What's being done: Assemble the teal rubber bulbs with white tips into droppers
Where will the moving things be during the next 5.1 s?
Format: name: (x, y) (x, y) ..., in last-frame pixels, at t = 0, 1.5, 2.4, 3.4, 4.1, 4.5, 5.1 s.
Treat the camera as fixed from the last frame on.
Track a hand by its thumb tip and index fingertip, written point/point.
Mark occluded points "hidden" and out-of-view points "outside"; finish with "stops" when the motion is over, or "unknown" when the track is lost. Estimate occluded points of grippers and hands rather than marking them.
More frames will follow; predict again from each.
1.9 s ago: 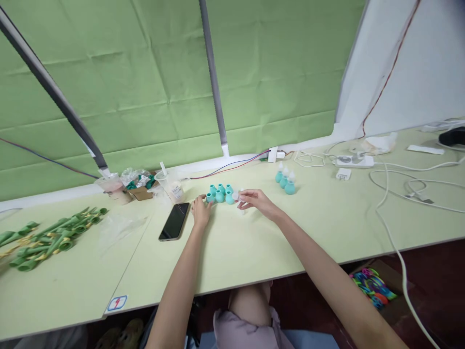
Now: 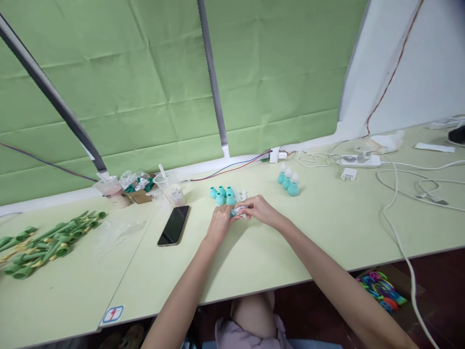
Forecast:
teal rubber bulb: (232, 213) (235, 213) (233, 218) (232, 218) (231, 216) (224, 208) (249, 193)
white dropper tip: (240, 211) (242, 208) (239, 215) (237, 217) (237, 213) (226, 200) (249, 179)
left hand: (242, 215)/(236, 210) (240, 215)/(236, 195) (240, 220)/(235, 222) (238, 218)/(232, 220) (235, 215)/(231, 218) (232, 203)/(232, 207) (220, 201)/(212, 187)
right hand: (240, 211)/(234, 211) (239, 208)/(237, 207) (241, 215)/(237, 220) (236, 216)/(232, 220) (234, 214)/(228, 215) (236, 204)/(237, 183) (246, 195)/(246, 191)

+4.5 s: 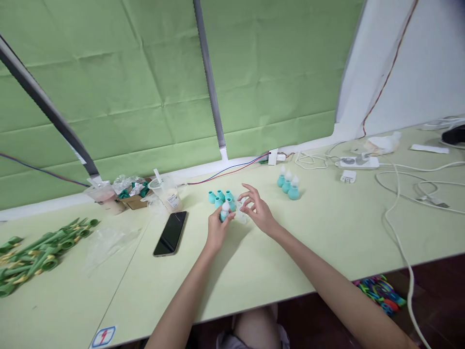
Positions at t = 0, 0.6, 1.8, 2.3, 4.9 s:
teal rubber bulb: (224, 215) (251, 199) (268, 171) (275, 176) (277, 177)
white dropper tip: (226, 207) (250, 185) hidden hidden (278, 167)
left hand: (232, 210)/(232, 213) (219, 209)/(211, 193) (204, 205)/(206, 201) (206, 205)/(208, 204) (208, 209)/(209, 208)
right hand: (237, 211)/(237, 189) (247, 202)/(246, 196) (267, 166)/(271, 165) (275, 172)/(278, 165) unknown

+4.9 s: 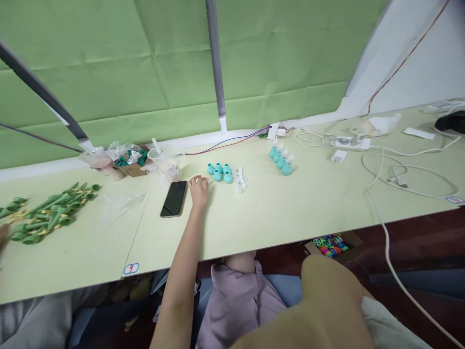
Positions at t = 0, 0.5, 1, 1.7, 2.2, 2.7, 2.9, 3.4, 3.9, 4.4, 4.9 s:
white dropper tip: hidden hidden hidden (239, 185) (230, 184) (225, 182) stops
left hand: (207, 180)/(207, 179) (208, 181)/(208, 180) (210, 180)/(211, 179) (215, 180)/(217, 177) (231, 186)/(230, 182) (226, 184)/(226, 180) (226, 185)/(227, 181) (230, 188)/(230, 180) (231, 186)/(233, 182) (230, 184)/(232, 180) (226, 182)/(228, 182)

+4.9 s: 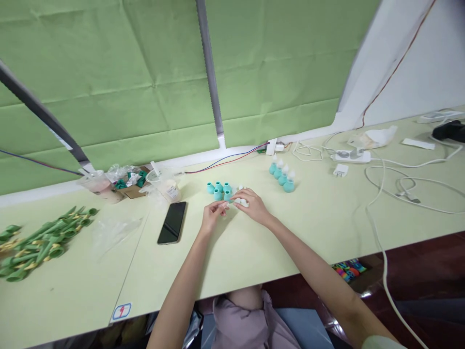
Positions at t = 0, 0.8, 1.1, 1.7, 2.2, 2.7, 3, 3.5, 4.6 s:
white dropper tip: (226, 206) (228, 207) (227, 208) (210, 198) (212, 201) (215, 202) (218, 200) (232, 209) (222, 201)
white plastic collar: hidden hidden hidden hidden hidden (245, 204) (245, 196) (234, 208) hidden
left hand: (226, 204)/(229, 203) (230, 206)/(233, 203) (232, 207)/(234, 204) (207, 196)/(209, 194) (211, 198)/(215, 198) (215, 200)/(218, 201) (219, 201)/(221, 199) (232, 213)/(233, 205) (224, 204)/(226, 194)
right hand: (234, 204)/(230, 200) (232, 207)/(228, 203) (232, 208)/(229, 204) (266, 188)/(260, 184) (254, 196)/(252, 188) (248, 202)/(248, 203) (247, 192)/(248, 193) (235, 204)/(235, 204) (258, 193)/(252, 194)

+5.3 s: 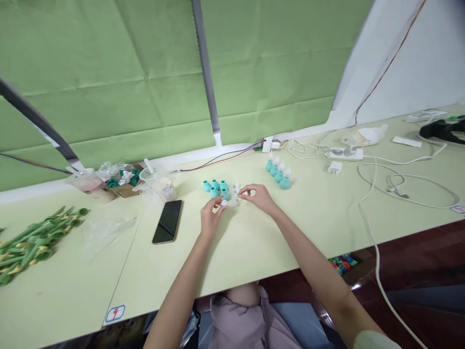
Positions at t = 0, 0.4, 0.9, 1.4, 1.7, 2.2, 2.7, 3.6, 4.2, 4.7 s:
white dropper tip: (223, 203) (226, 204) (230, 209) (235, 213) (232, 210) (229, 206) (226, 206) (232, 207) (234, 210) (234, 211)
white plastic collar: (225, 203) (227, 204) (232, 209) (240, 213) (237, 209) (231, 205) (229, 205) (234, 207) (237, 210) (236, 211)
left hand: (227, 205)/(224, 197) (229, 207)/(226, 205) (229, 213)/(231, 209) (233, 220)/(238, 217) (230, 215)/(234, 212) (227, 208)/(228, 204) (225, 208)/(225, 201) (226, 214)/(232, 208) (229, 216)/(234, 210) (230, 216)/(236, 212)
right hand: (239, 196)/(239, 197) (227, 203)/(227, 203) (231, 210)/(227, 206) (237, 216)/(231, 211) (233, 212)/(228, 205) (230, 204)/(230, 203) (230, 206)/(230, 204) (233, 209)/(231, 207) (235, 212)/(234, 209) (236, 214)/(238, 212)

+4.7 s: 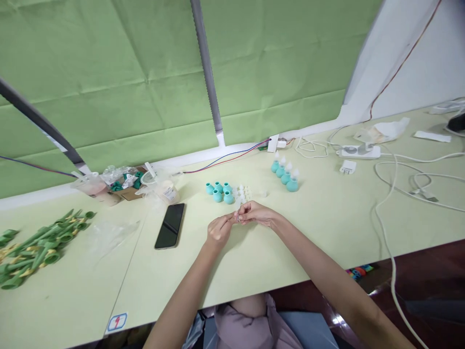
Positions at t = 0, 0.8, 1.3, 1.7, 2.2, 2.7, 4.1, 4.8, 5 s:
white dropper tip: (237, 216) (235, 213) (233, 210) (232, 209) (231, 208) (230, 207) (228, 210) (230, 207) (230, 205)
white plastic collar: (240, 216) (238, 213) (234, 210) (232, 209) (230, 208) (228, 207) (226, 211) (227, 207) (228, 205)
clear dropper cap: (266, 194) (266, 194) (266, 194) (266, 194) (264, 192) (235, 206) stops
left hand: (233, 222)/(239, 217) (232, 219)/(238, 215) (231, 212)/(231, 206) (219, 205)/(211, 194) (220, 204)/(219, 197) (230, 210)/(228, 197) (229, 210)/(231, 205) (229, 210)/(223, 195) (229, 209)/(220, 193)
right hand: (239, 220)/(241, 217) (237, 216)/(240, 216) (234, 209)/(227, 210) (278, 175)/(270, 175) (264, 192)/(259, 189) (230, 210)/(225, 203) (237, 209)/(237, 211) (233, 210)/(232, 206) (236, 205)/(234, 202)

